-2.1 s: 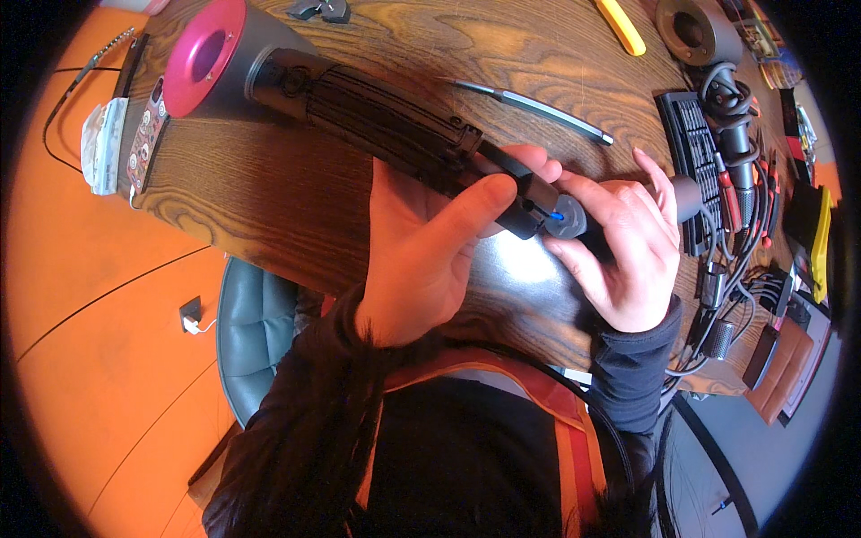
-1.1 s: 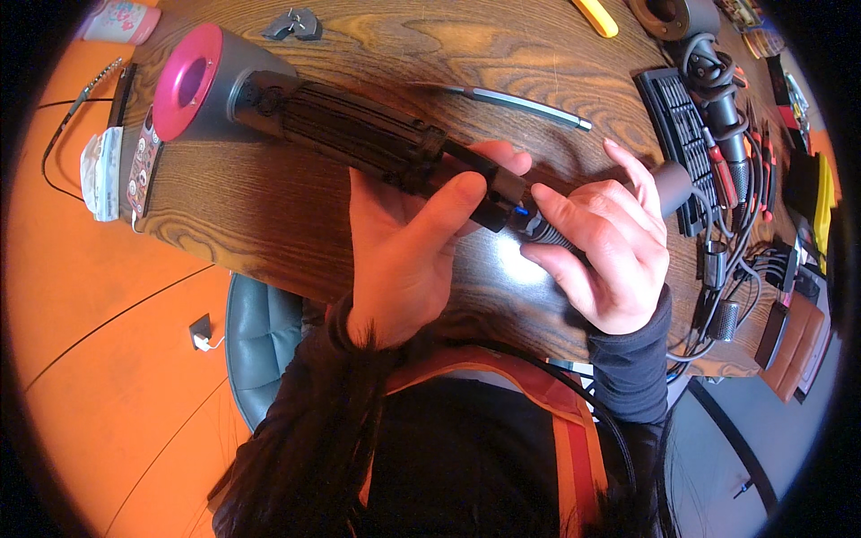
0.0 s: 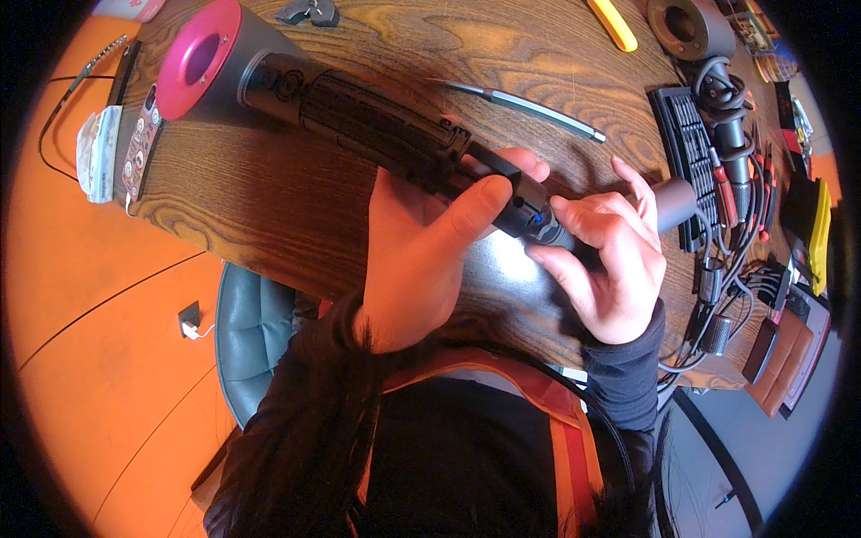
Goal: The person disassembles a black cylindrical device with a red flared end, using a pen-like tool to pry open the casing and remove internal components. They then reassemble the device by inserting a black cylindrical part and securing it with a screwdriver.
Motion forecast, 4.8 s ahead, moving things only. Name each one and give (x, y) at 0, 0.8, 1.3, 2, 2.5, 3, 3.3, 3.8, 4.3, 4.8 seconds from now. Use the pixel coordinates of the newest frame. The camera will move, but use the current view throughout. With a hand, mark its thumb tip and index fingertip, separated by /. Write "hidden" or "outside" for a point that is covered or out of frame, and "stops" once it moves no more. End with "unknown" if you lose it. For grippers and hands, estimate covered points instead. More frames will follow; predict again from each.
black hair dryer with pink ring: (358, 118) (359, 116) (354, 116) (354, 118) (357, 114) (364, 114) (356, 107) (345, 127) (349, 126) (324, 142)
left hand: (492, 183)/(474, 119) (502, 179)/(497, 146) (485, 174)/(486, 143) (491, 172)/(490, 144) (502, 184)/(503, 149) (509, 188)/(512, 152) (510, 184)/(519, 156) (503, 199)/(497, 162) (509, 215)/(495, 161) (516, 230)/(486, 155)
right hand: (525, 260)/(550, 211) (529, 254)/(548, 201) (529, 256)/(541, 200) (531, 258)/(546, 207) (529, 248)/(551, 195) (519, 256)/(545, 208) (527, 244)/(553, 211) stops

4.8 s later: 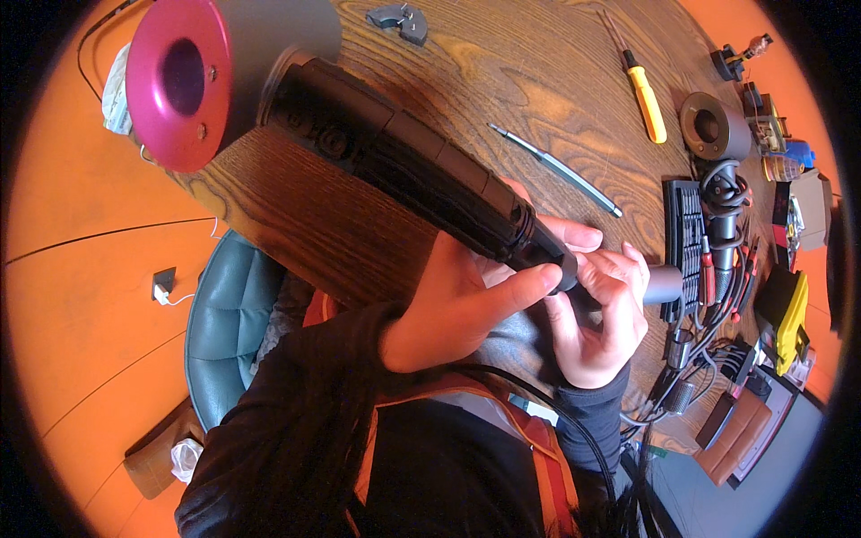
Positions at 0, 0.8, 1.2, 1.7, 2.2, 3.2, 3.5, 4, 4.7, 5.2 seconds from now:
black hair dryer with pink ring: (387, 151) (388, 152) (382, 157) (356, 178) (356, 170) (345, 177) (346, 168) (364, 155) (413, 45) outside
grey pen-like precision screwdriver: (558, 167) (558, 167) (558, 167) (558, 167) (558, 167) (552, 167) (632, 144) (686, 217) (719, 265) (725, 273)
left hand: (544, 276)/(537, 207) (548, 286)/(532, 210) (543, 283)/(524, 215) (536, 283)/(517, 195) (527, 267)/(515, 194) (524, 255)/(513, 196) (538, 255)/(530, 215) (540, 244)/(538, 201) (577, 169)/(569, 123) (625, 156)/(624, 125)
right hand: (542, 290)/(572, 262) (537, 309)/(581, 275) (532, 312)/(577, 269) (532, 300)/(571, 261) (540, 292)/(560, 262) (551, 177)/(555, 161) (621, 152)/(639, 132) (700, 220)/(713, 193) (725, 249)/(724, 212) (729, 265)/(729, 229)

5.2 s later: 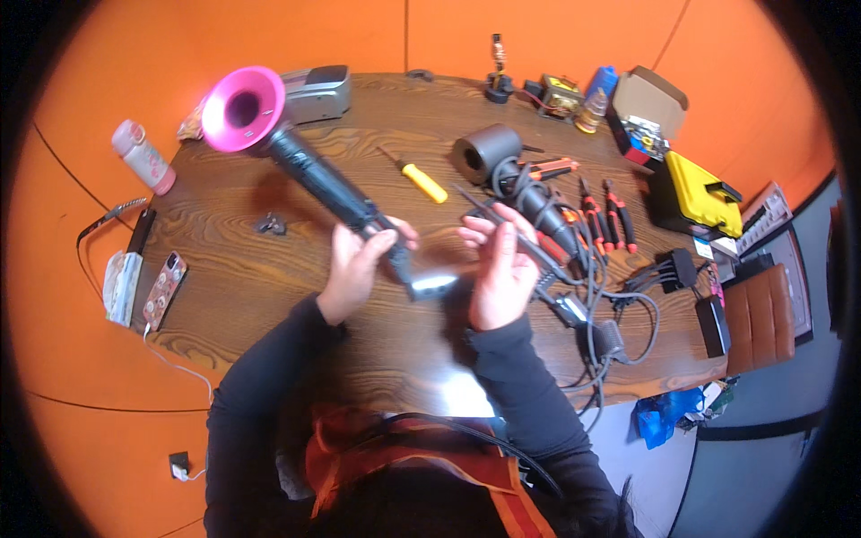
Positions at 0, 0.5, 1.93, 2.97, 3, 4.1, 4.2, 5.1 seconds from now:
black hair dryer with pink ring: (309, 169) (357, 178) (363, 201) (373, 207) (373, 207) (377, 213) stops
grey pen-like precision screwdriver: (514, 233) (499, 226) (418, 282) (420, 286) (422, 283) stops
left hand: (389, 231)/(386, 215) (398, 257)/(400, 237) (385, 243)/(410, 253) (400, 258)/(417, 263) (400, 257)/(415, 262) (408, 273)/(410, 272) stops
right hand: (508, 226)/(497, 206) (521, 229)/(513, 213) (405, 311)/(419, 306) (406, 315)/(424, 301) (407, 313)/(426, 300) (394, 308)/(421, 293) stops

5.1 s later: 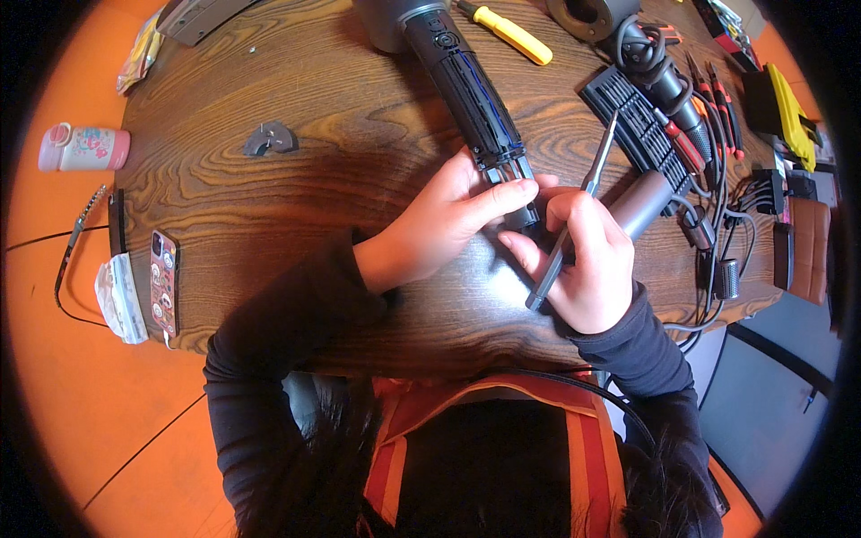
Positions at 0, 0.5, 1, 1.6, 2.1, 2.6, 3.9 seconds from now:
grey pen-like precision screwdriver: (579, 215) (579, 215) (578, 216) (579, 216) (585, 204) (518, 103) (528, 85)
left hand: (526, 182)/(528, 178) (515, 187)/(524, 169) (514, 184)/(514, 166) (507, 179)/(516, 172) (506, 171)/(517, 162) (513, 168)/(517, 133) (506, 169)/(519, 155)
right hand: (511, 244)/(555, 225) (513, 241)/(550, 212) (519, 239)/(552, 221) (521, 239)/(552, 221) (519, 228)/(563, 214) (466, 105)/(511, 90) (460, 93)/(503, 88)

